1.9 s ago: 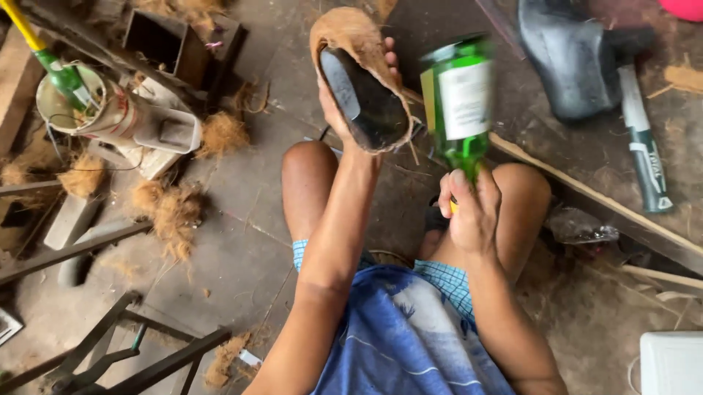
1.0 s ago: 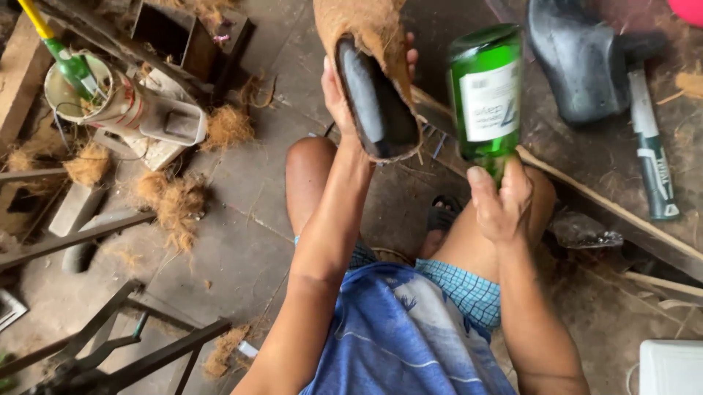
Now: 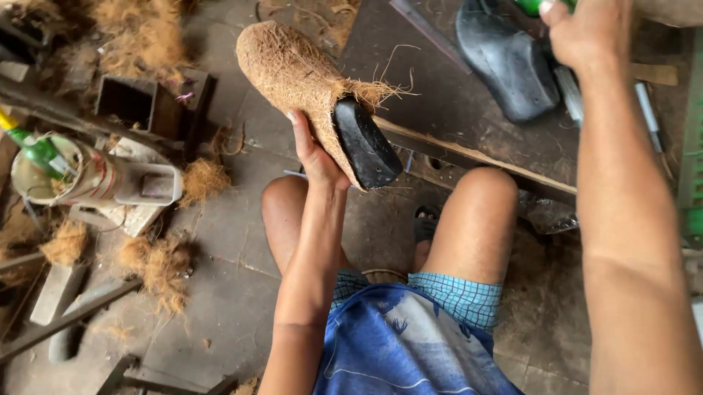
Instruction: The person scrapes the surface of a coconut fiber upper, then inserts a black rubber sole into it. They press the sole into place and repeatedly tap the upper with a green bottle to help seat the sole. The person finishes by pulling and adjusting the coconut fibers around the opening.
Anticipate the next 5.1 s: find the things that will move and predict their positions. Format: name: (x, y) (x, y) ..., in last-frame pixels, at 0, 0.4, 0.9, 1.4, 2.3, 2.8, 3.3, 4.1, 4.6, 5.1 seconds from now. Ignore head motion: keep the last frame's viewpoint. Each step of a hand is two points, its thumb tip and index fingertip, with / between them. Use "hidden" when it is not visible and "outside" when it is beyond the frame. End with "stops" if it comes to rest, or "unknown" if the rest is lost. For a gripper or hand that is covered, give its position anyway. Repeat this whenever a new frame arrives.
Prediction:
coconut fiber shoe upper: (302, 86) (354, 89) (382, 102) (399, 79) (402, 92) (378, 105) (381, 101) (391, 112) (356, 111) (325, 117)
black shoe last: (366, 145) (410, 150) (434, 145) hidden hidden hidden hidden hidden hidden hidden
green glass bottle with yellow cap: (513, 36) (556, 9) (534, 6) (532, 14) (450, 82) (423, 86) (424, 73) (460, 76) (433, 92) (447, 105)
left hand: (296, 114)/(330, 88) (330, 113)/(371, 88) (384, 112)/(372, 87) (429, 117)/(347, 77) (398, 117)/(384, 54) (396, 125)/(352, 65) (402, 128)/(344, 69) (373, 97)/(370, 83) (325, 100)/(324, 89) (299, 122)/(284, 111)

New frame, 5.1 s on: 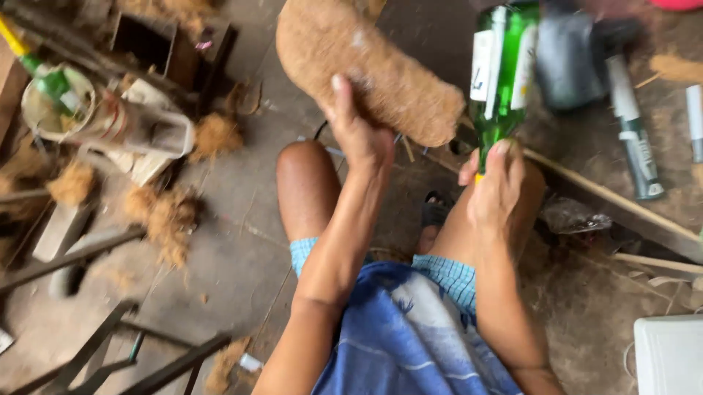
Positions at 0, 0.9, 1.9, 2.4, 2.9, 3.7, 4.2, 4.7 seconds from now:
coconut fiber shoe upper: (368, 71) (439, 39) (437, 32) (413, 48) (418, 45) (421, 51) (436, 65) (443, 102)
green glass bottle with yellow cap: (502, 75) (503, 31) (473, 42) (515, 47) (506, 47) (576, 39) outside (677, 73)
left hand: (342, 73)/(324, 60) outside outside (370, 34)/(341, 2) (360, 33)/outside (345, 41)/(334, 32) (346, 41)/(348, 10) (354, 51)/(375, 11)
right hand: (499, 136)/(488, 148) (473, 64)/(478, 49) (488, 65)/(444, 84) (540, 79)/(494, 103) (495, 107)/(504, 113) (586, 77)/(574, 88) outside (533, 128)/(525, 130)

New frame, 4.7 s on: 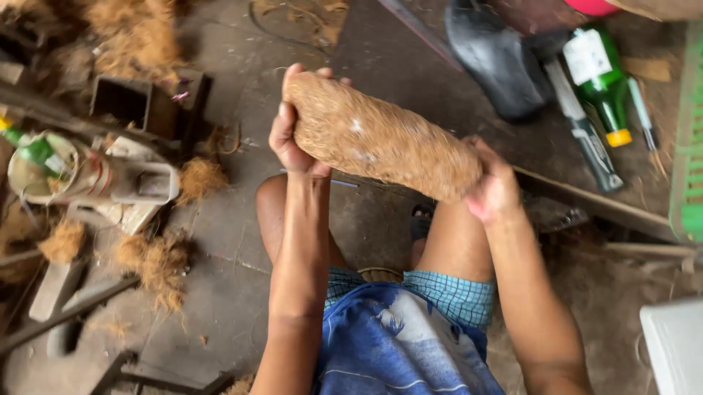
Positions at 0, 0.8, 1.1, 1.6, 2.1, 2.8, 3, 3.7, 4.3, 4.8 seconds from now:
coconut fiber shoe upper: (382, 137) (352, 154) (311, 136) (227, 137) (315, 121) (362, 131) (376, 149) (401, 244) (392, 254) (393, 263)
black shoe last: hidden (413, 191) (389, 189) (417, 97) (414, 128) stops
left hand: (287, 107)/(300, 71) (301, 116)/(283, 33) (272, 101)/(266, 60) (134, 130)/(170, 77) (237, 104)/(262, 76) (315, 147)/(297, 123) (341, 183)/(309, 144) (388, 216)/(385, 198) (386, 221)/(388, 215) (398, 219)/(402, 215)
right hand: (475, 147)/(467, 150) (421, 211)/(413, 172) (407, 212)/(404, 182) (449, 137)/(468, 105) (410, 126)/(420, 103) (400, 143)/(406, 156) (413, 151)/(425, 155) (404, 208)/(399, 205) (401, 225)/(405, 215) (411, 222)/(414, 221)

